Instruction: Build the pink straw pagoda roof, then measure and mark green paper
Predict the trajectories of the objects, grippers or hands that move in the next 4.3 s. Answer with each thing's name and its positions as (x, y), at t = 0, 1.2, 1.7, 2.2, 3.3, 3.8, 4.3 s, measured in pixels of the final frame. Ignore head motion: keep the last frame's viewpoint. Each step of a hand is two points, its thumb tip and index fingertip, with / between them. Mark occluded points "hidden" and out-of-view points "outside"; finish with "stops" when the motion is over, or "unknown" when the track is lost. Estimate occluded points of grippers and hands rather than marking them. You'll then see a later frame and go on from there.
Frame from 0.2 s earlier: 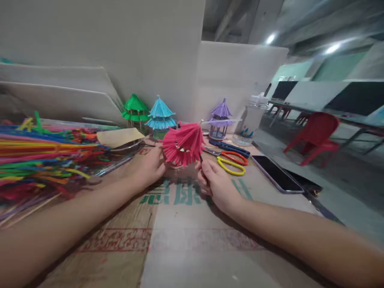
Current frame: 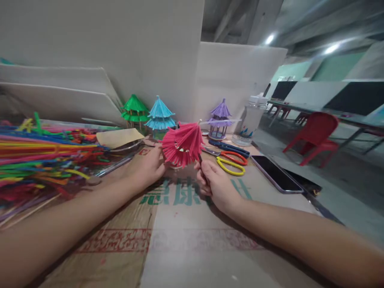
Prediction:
pink straw pagoda: (182, 145) (165, 130) (154, 127) (157, 129) hidden (164, 129) (146, 125)
blue hot glue gun: hidden (188, 135) (188, 135) (193, 134) (198, 134) stops
left hand: (168, 162)/(170, 150) (166, 148)/(163, 144) (158, 142)/(155, 141) (160, 144)/(158, 138) unknown
right hand: (201, 160)/(196, 170) (192, 165)/(191, 169) (197, 140)/(198, 137) (197, 140)/(198, 136) (197, 165)/(193, 176) (195, 168)/(188, 175) (206, 137)/(205, 134)

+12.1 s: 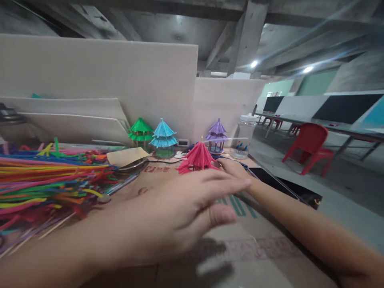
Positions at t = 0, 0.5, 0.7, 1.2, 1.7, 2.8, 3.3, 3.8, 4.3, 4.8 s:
pink straw pagoda: (199, 160) (196, 171) (198, 171) (194, 170) (189, 170) stops
metal tweezers: hidden hidden hidden (227, 148) (209, 194) (214, 203) stops
left hand: (220, 190)/(230, 188) (184, 192)/(181, 187) (192, 191)/(192, 184) (187, 189)/(187, 186) (185, 186)/(184, 188) (181, 188)/(181, 190) (181, 189)/(182, 189) unknown

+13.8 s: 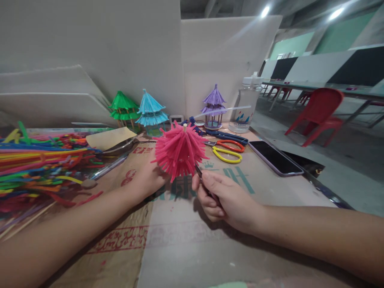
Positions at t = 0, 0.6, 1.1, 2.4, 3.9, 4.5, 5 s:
pink straw pagoda: (179, 150) (180, 150) (180, 150) (180, 150) (179, 151) (179, 151) (183, 140)
left hand: (169, 168)/(173, 171) (170, 168)/(174, 170) (170, 168)/(174, 169) (168, 169)/(173, 171) (170, 168)/(172, 172) (170, 169)/(173, 171) (177, 161)/(171, 149)

